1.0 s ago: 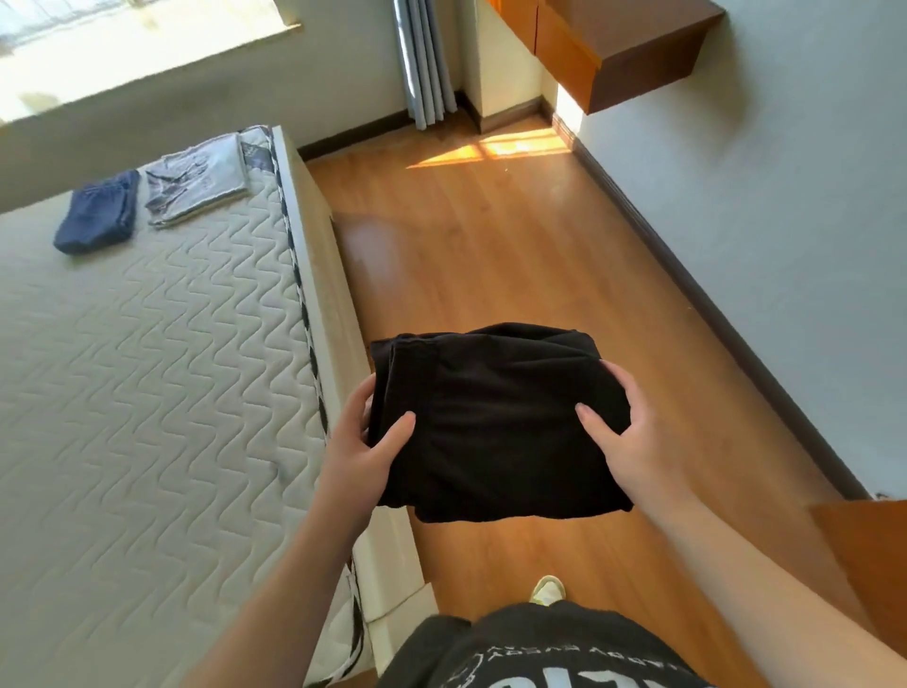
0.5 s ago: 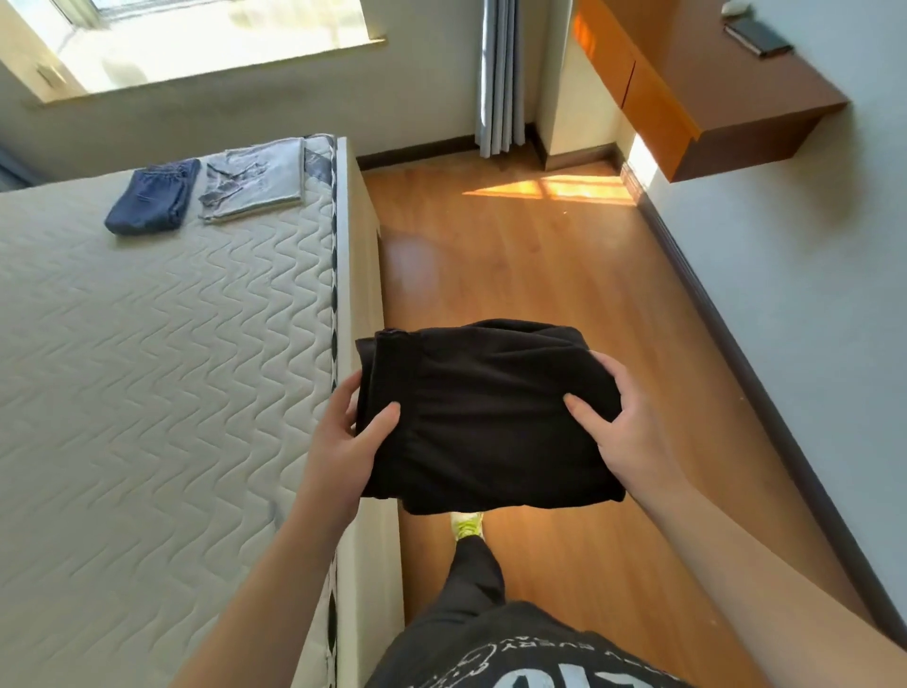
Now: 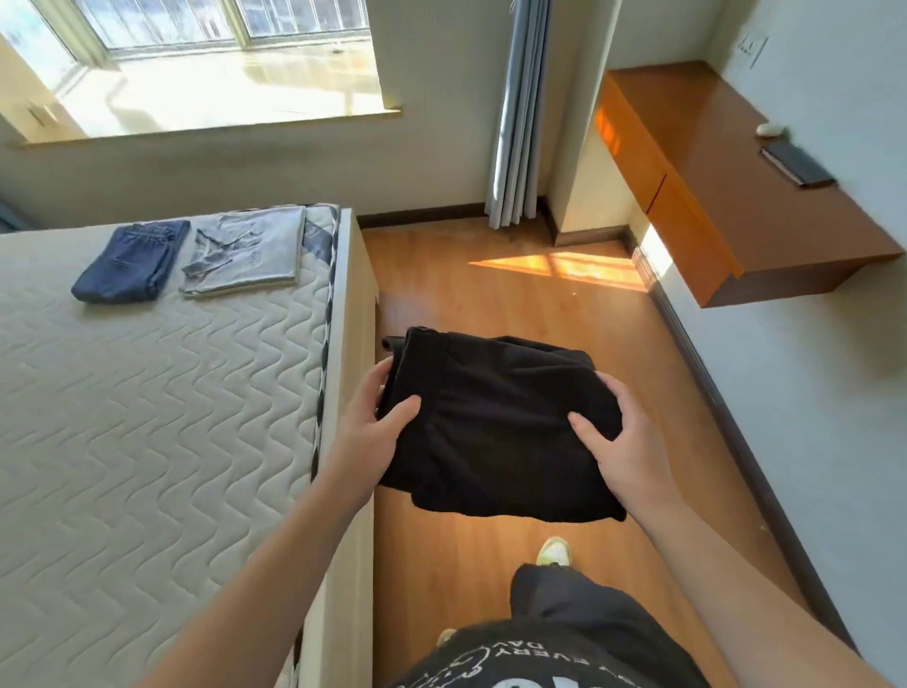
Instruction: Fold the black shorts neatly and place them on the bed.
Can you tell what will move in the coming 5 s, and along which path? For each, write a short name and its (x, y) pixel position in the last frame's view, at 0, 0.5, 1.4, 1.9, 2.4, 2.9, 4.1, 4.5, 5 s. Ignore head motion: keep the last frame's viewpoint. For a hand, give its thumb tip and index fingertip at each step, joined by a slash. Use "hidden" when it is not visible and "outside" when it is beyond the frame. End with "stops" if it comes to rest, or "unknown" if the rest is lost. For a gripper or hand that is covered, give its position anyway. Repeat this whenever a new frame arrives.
folded black shorts: (502, 424) (526, 257) (415, 127) (415, 79) (357, 71) (298, 63) (190, 107) (156, 144) (141, 217)
left hand: (419, 390)/(404, 356) (463, 230)/(451, 202) (366, 95)/(351, 86) (379, 49)/(358, 47) (322, 51)/(305, 55) (264, 49)/(245, 46) (166, 104)/(140, 100) (126, 145)/(100, 149) (110, 226)/(89, 236)
right hand: (573, 413)/(592, 372) (581, 220)/(588, 191) (445, 95)/(446, 75) (437, 47)/(435, 30) (372, 36)/(368, 21) (306, 35)/(298, 15) (187, 73)/(169, 60) (150, 100)/(137, 95) (135, 179)/(120, 172)

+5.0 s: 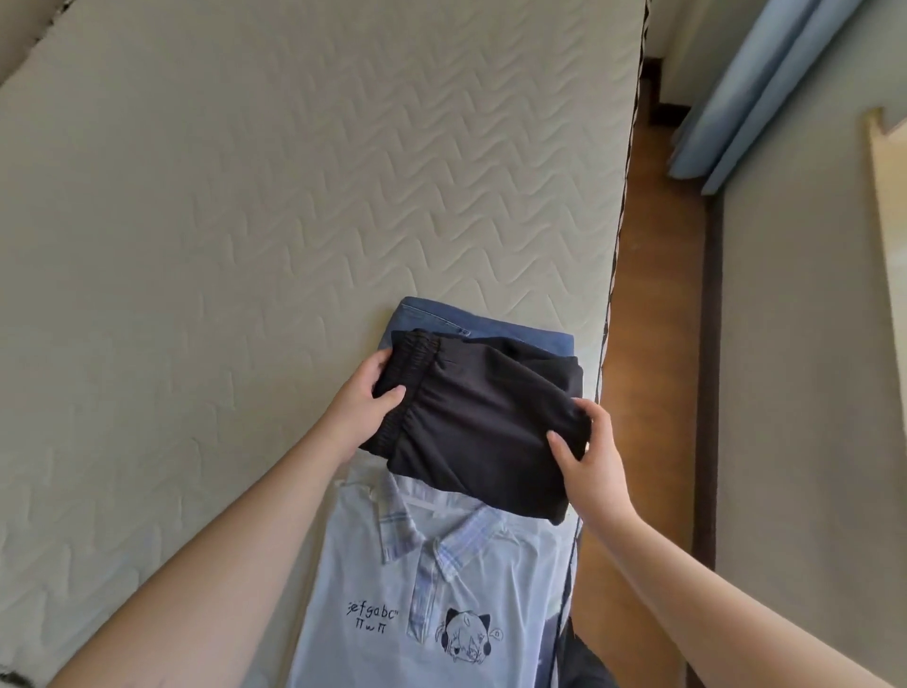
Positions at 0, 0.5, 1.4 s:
folded black shorts: (478, 421) (468, 386) (466, 381)
left hand: (400, 392)/(394, 353) (429, 351)/(388, 323) (451, 359)/(450, 327)
right hand: (549, 433)/(569, 403) (529, 372)/(553, 365) (472, 351)/(489, 322)

